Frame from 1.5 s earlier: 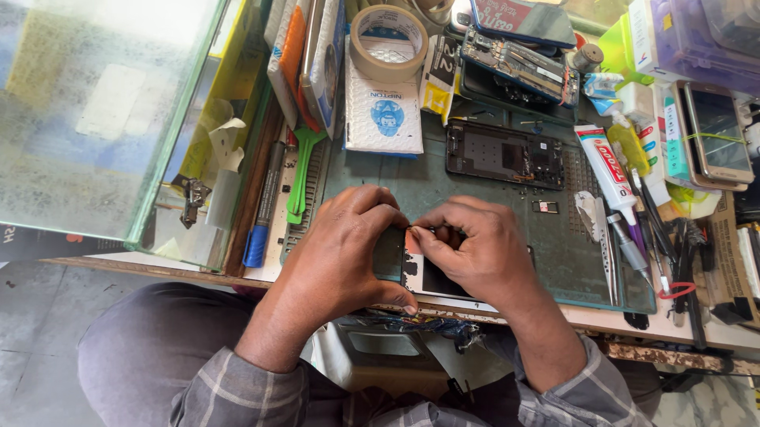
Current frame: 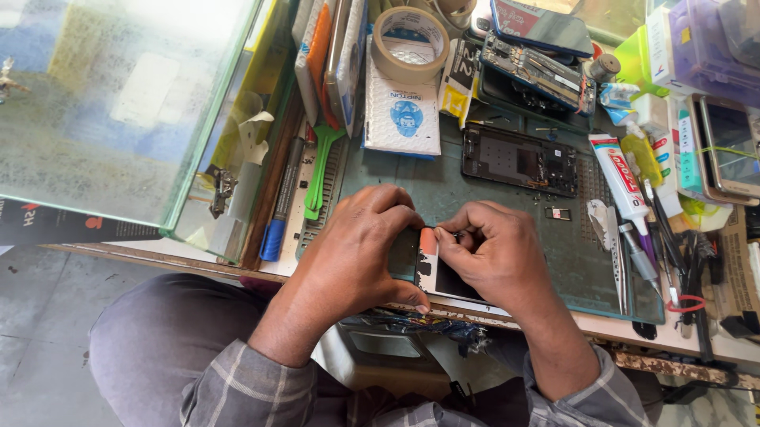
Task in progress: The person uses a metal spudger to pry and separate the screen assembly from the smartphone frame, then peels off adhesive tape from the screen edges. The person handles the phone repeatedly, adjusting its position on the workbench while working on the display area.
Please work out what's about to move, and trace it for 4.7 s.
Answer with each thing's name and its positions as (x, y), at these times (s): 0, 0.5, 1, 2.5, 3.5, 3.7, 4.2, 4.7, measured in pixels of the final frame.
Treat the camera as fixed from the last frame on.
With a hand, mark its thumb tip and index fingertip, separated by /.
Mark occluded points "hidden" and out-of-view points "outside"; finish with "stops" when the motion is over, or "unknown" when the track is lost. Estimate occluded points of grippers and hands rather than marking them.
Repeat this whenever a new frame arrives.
left hand: (423, 310)/(417, 225) (422, 311)/(415, 226) (420, 302)/(407, 245) (419, 306)/(402, 250) (427, 312)/(411, 232) (427, 311)/(411, 232) (427, 313)/(411, 235) (426, 311)/(412, 238)
right hand: (439, 234)/(449, 235) (436, 235)/(435, 230) (438, 232)/(436, 227) (450, 225)/(448, 217) (454, 235)/(453, 224) (452, 238)/(449, 225) (444, 239)/(439, 227) (449, 238)/(446, 228)

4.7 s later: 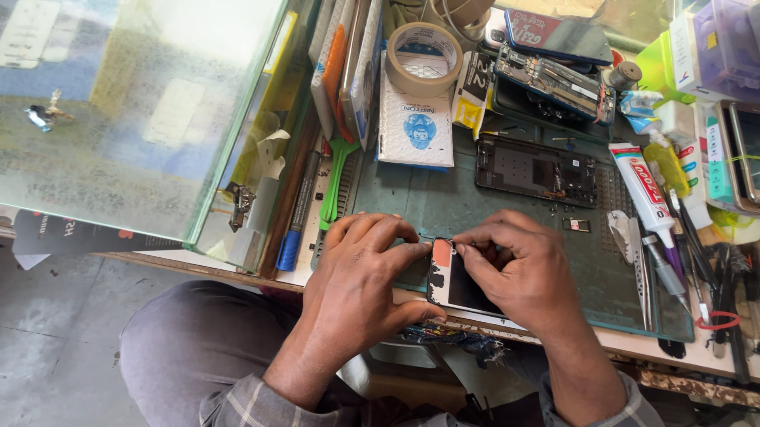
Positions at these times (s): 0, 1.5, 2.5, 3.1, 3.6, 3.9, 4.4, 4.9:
smartphone frame with black panel and copper patch: (490, 281) (491, 281) (492, 282) (493, 280) (491, 273) (492, 276) (514, 236) (507, 248)
thin metal spudger: (452, 243) (447, 247) (452, 247) (461, 246) (473, 259) (487, 269) hidden hidden
left hand: (440, 324)/(425, 251) (438, 325)/(425, 251) (440, 330)/(423, 251) (444, 326)/(425, 243) (449, 325)/(439, 224) (444, 305)/(452, 218) (433, 283)/(426, 196) (448, 308)/(447, 215)
right hand: (463, 250)/(459, 240) (457, 253)/(451, 244) (458, 253)/(460, 249) (468, 251)/(471, 246) (488, 266)/(492, 253) (503, 274)/(503, 263) (537, 254)/(529, 247) (521, 280)/(510, 265)

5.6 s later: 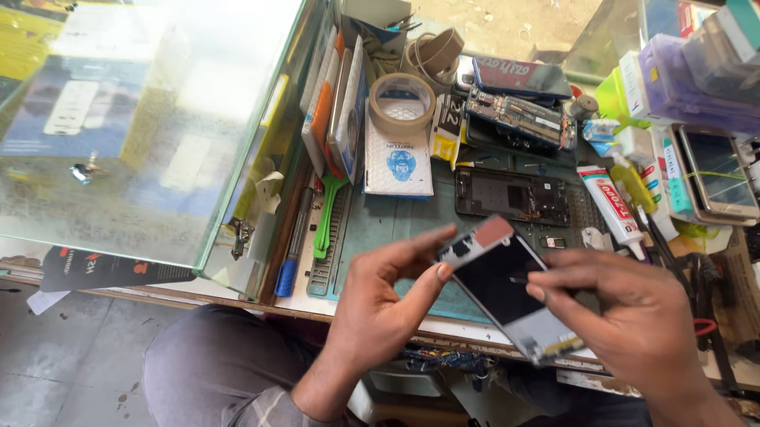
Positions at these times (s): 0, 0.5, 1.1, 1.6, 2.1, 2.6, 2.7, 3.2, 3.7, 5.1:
smartphone frame with black panel and copper patch: (511, 288) (517, 309) (525, 332) (518, 324) (496, 302) (477, 287) stops
thin metal spudger: (519, 280) (522, 293) (524, 308) (514, 300) (491, 287) (466, 281) (465, 280) (453, 260) (425, 283) (421, 290)
left hand: (449, 270)/(452, 229) (497, 342)/(517, 299) (442, 289)/(463, 267) (434, 282)/(454, 271) (395, 267)/(396, 240) (417, 307)/(396, 252) (419, 321)/(399, 253) (416, 318)/(404, 255) (415, 330)/(406, 250) (418, 331)/(408, 252)
right hand: (544, 296)/(541, 277) (591, 386)/(577, 360) (549, 323)/(547, 308) (534, 310)/(532, 299) (509, 287)/(499, 280) (482, 282)/(477, 273) (479, 285)/(475, 275) (465, 268)/(464, 256) (438, 285)/(431, 277) (432, 292)/(428, 284)

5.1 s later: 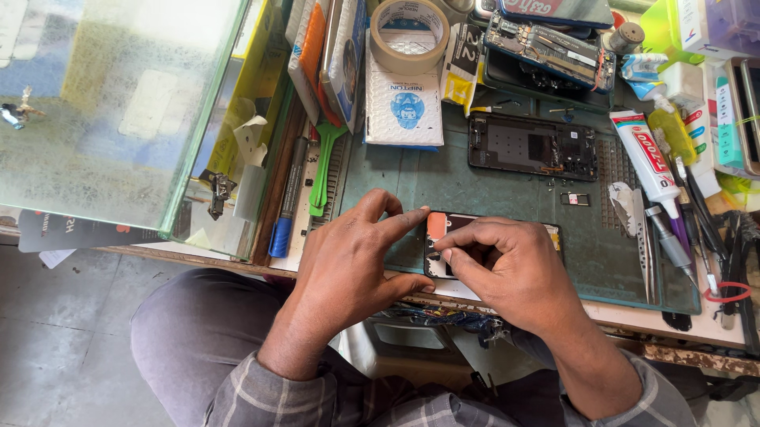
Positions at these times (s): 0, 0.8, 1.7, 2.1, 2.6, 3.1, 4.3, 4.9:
thin metal spudger: (435, 251) (434, 255) (435, 255) (435, 259) (436, 257) (435, 260) (432, 267) (437, 273)
right hand: (447, 254)/(443, 245) (446, 256)/(438, 250) (446, 255)/(442, 249) (446, 263)/(440, 258) (449, 259)/(442, 255) (448, 264)/(443, 252) (439, 273)/(451, 245) (452, 272)/(451, 261)

